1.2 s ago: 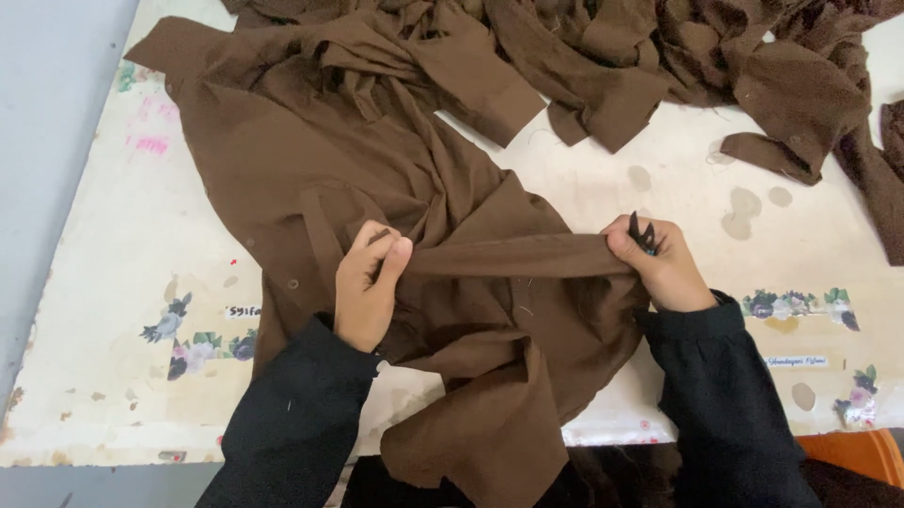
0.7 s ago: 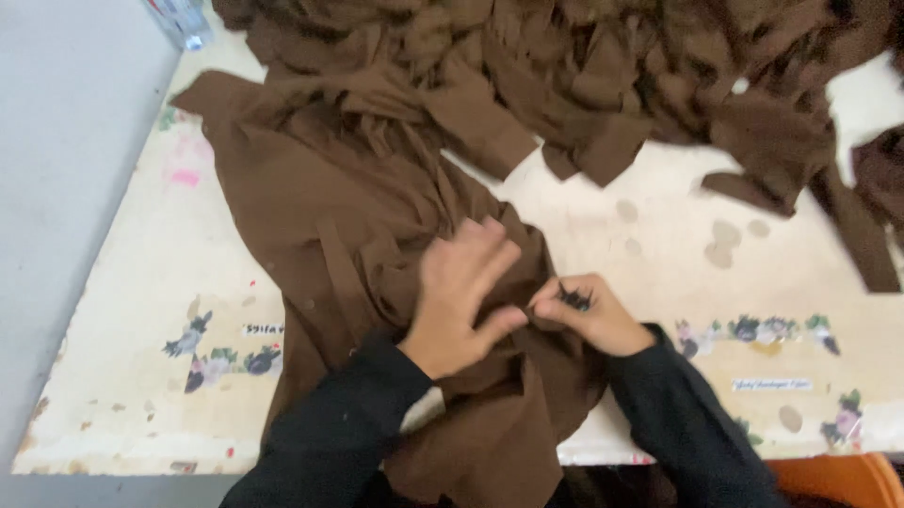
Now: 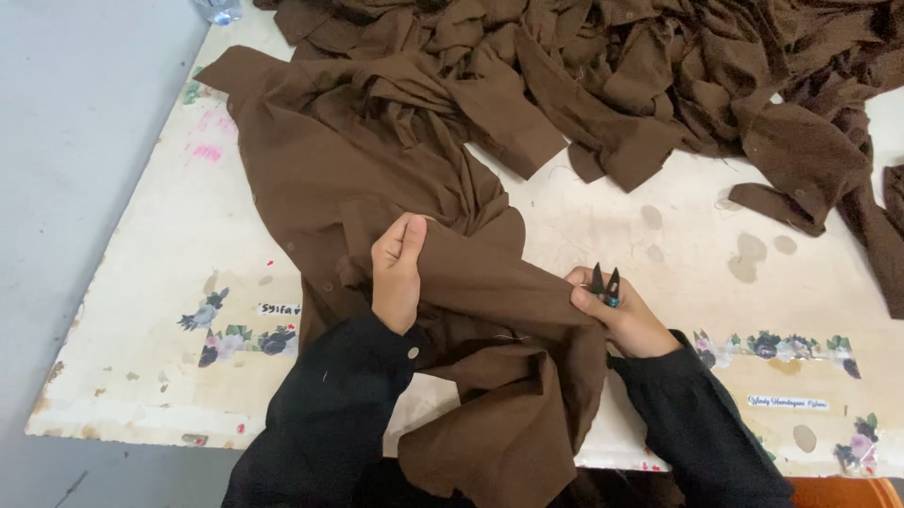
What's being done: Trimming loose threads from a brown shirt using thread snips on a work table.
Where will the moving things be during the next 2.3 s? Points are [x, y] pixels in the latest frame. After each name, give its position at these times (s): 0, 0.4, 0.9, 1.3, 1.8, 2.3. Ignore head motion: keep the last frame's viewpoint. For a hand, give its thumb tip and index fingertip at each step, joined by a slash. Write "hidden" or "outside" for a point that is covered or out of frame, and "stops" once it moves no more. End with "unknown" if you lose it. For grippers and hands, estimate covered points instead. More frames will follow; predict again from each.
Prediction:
brown button-up shirt: [410, 247] [411, 242] [423, 229] stops
black thread snips: [606, 286] [594, 308] [678, 248] [721, 277] [707, 303] [687, 263]
left hand: [409, 220]/[431, 240] [402, 211]/[431, 228] [475, 278]/[464, 284] [443, 257]/[453, 276] [426, 281]/[454, 303] [429, 249]/[458, 250]
right hand: [564, 285]/[560, 297] [549, 339]/[557, 320] [665, 247]/[659, 221] [714, 254]/[706, 241] [717, 279]/[696, 285] [664, 245]/[647, 231]

